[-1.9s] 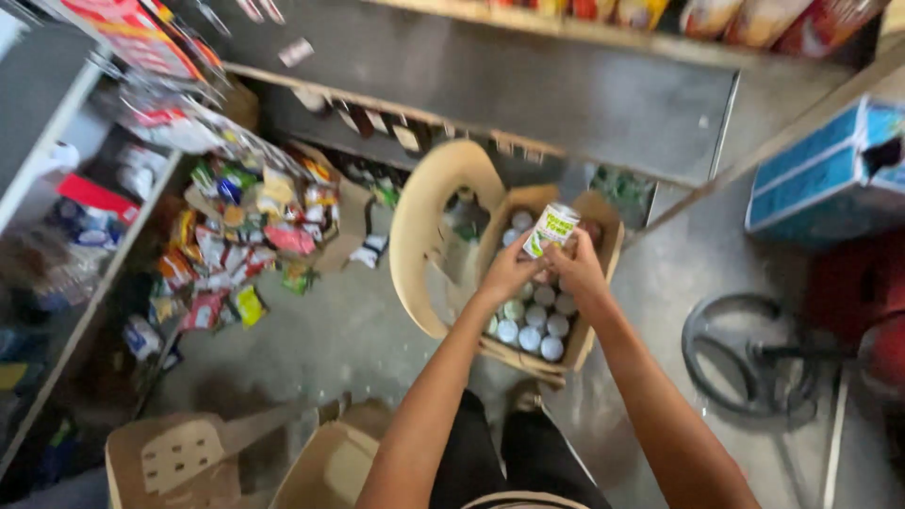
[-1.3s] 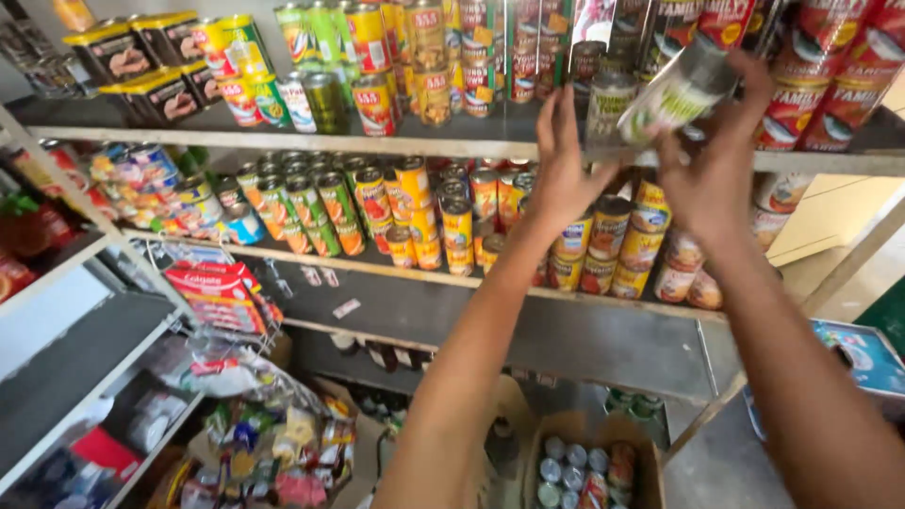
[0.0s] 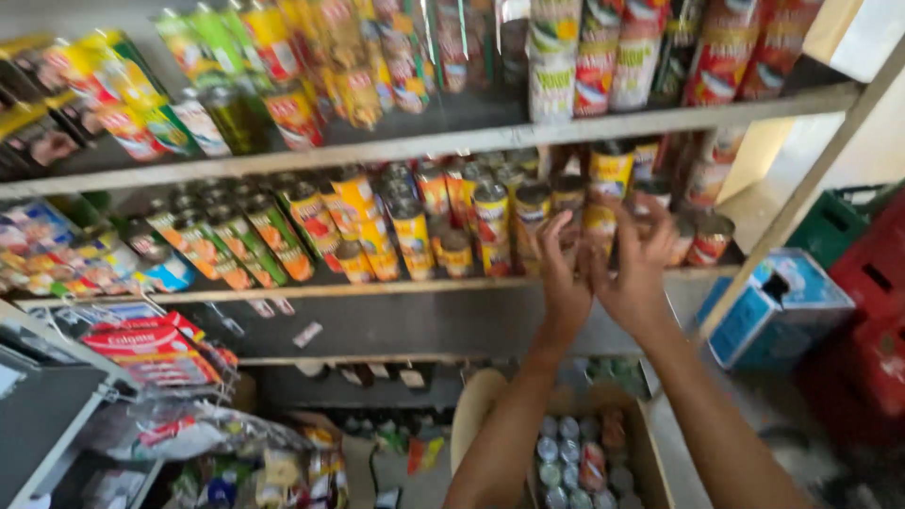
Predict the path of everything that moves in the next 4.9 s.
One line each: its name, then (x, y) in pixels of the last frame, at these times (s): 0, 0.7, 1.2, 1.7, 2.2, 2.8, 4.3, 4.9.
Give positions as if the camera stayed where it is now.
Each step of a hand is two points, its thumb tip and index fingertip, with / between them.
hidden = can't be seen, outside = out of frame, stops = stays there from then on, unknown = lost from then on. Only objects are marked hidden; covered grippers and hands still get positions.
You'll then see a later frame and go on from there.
white and green Young's Town can: (554, 24) (554, 24) (554, 24) (554, 24) (554, 24) (554, 24) (500, 5) outside
white and green Young's Town can: (552, 85) (552, 85) (552, 85) (552, 85) (552, 85) (552, 85) (507, 62) (504, 70)
red Family's sardine can: (594, 467) (594, 467) (585, 438) (597, 463) (555, 326) (500, 87) (479, 86) (464, 72)
left hand: (586, 246)/(562, 216) (613, 498)/(596, 484) (598, 459)/(569, 439) (615, 481)/(585, 468) (569, 352)/(537, 327) (524, 117)/(467, 71) (485, 120)/(449, 71) (488, 118)/(474, 98)
right hand: (598, 249)/(611, 198) (630, 487)/(621, 467) (616, 488)/(607, 471) (607, 474)/(599, 467) (560, 339)/(558, 313) (549, 137)/(546, 96) (501, 108)/(512, 83) (490, 117)/(488, 100)

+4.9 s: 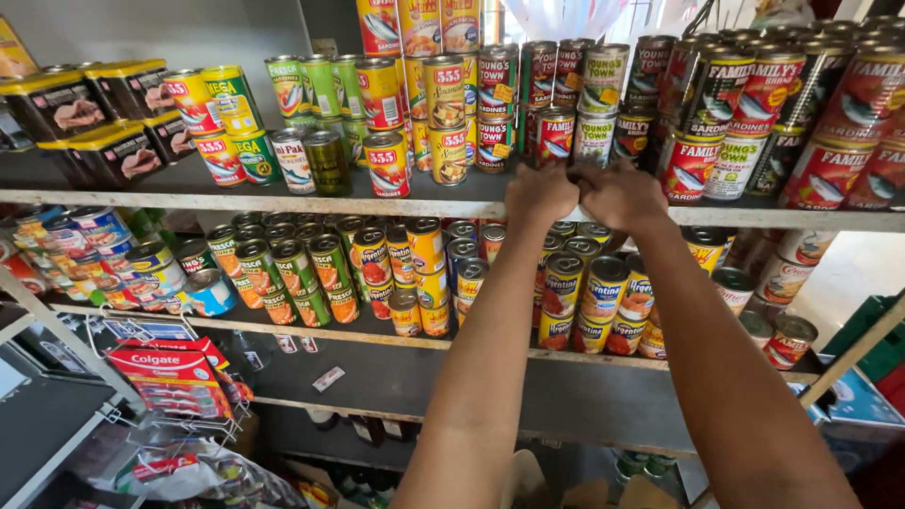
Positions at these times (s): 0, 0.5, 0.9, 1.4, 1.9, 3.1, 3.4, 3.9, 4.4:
red Family's sardine can: outside outside outside outside outside (622, 464) (642, 314) (605, 149) (600, 158)
left hand: (572, 180)/(556, 159) (575, 207)/(581, 176) (626, 418)/(623, 381) outside outside (629, 481)/(600, 445) (623, 323)/(607, 280) (579, 178)/(552, 102) (573, 138)/(541, 113)
right hand: (577, 179)/(572, 163) (595, 219)/(600, 193) (650, 430)/(637, 393) outside outside/(655, 503) (640, 482)/(637, 451) (649, 358)/(652, 295) (585, 183)/(629, 122) (580, 189)/(617, 131)

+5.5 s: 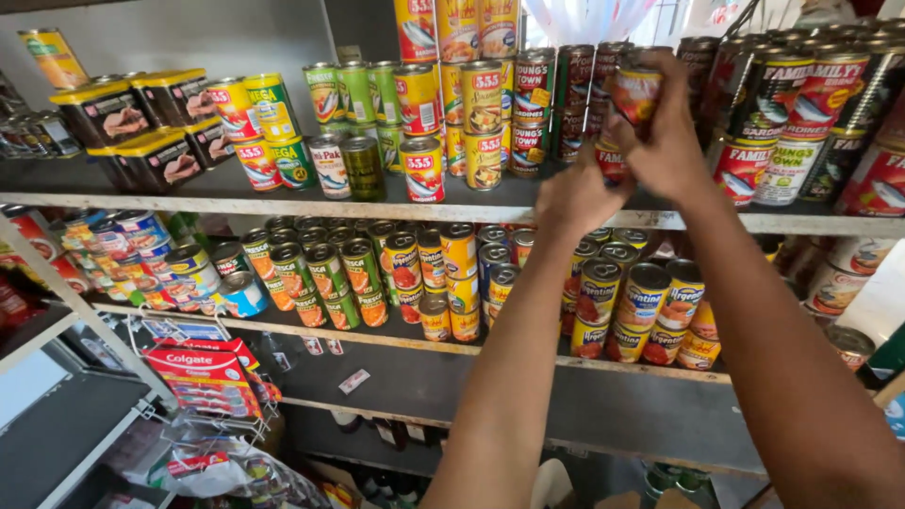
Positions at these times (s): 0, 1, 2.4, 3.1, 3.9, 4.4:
red Family's sardine can: (611, 163) (602, 156) (630, 152) stops
left hand: (636, 179)/(589, 149) (627, 183)/(577, 145) (647, 263)/(620, 211) outside outside outside
right hand: (634, 116)/(669, 57) (592, 128)/(615, 91) (674, 245)/(706, 203) outside outside outside

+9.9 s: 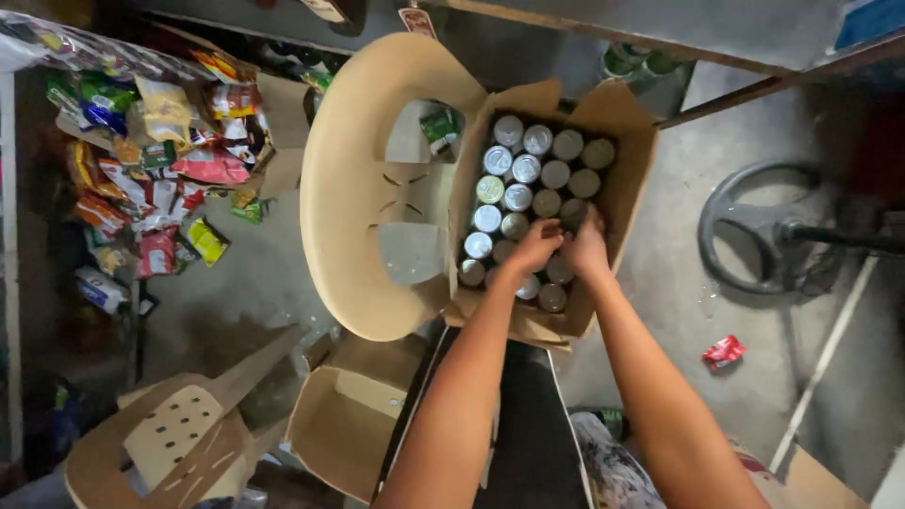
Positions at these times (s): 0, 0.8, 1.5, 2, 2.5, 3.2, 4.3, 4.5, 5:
dark green Young's Town can: hidden hidden hidden hidden hidden hidden (569, 211) (623, 148) hidden
left hand: (567, 235)/(560, 219) (550, 175)/(569, 184) unknown
right hand: (566, 232)/(591, 196) (593, 195)/(598, 156) unknown

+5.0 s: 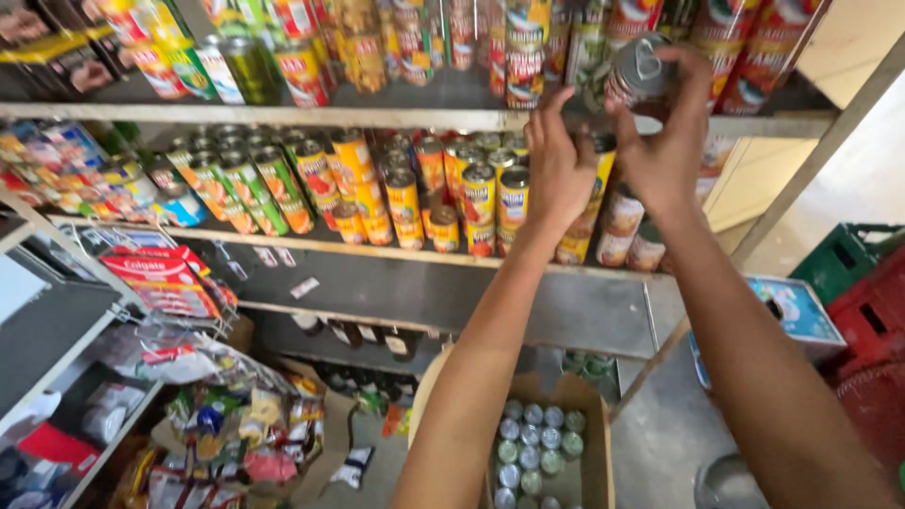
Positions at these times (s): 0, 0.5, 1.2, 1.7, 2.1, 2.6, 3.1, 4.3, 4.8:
dark green Young's Town can: (639, 73) (556, 60) (549, 72) stops
dark green Young's Town can: hidden hidden hidden hidden (553, 431) (545, 431) (570, 419) outside outside
left hand: (585, 130)/(565, 86) (564, 158)/(542, 97) (561, 180)/(544, 131) (555, 430)/(553, 399) (535, 476)/(534, 471) (529, 472)/(525, 463) (550, 408)/(554, 409) (575, 157)/(549, 103) (560, 171)/(540, 104)
right hand: (612, 103)/(661, 60) (565, 83)/(577, 30) (580, 180)/(585, 148) (543, 388)/(538, 370) (558, 464)/(564, 448) (541, 443)/(545, 415) (566, 412)/(572, 396) outside (545, 15)/outside

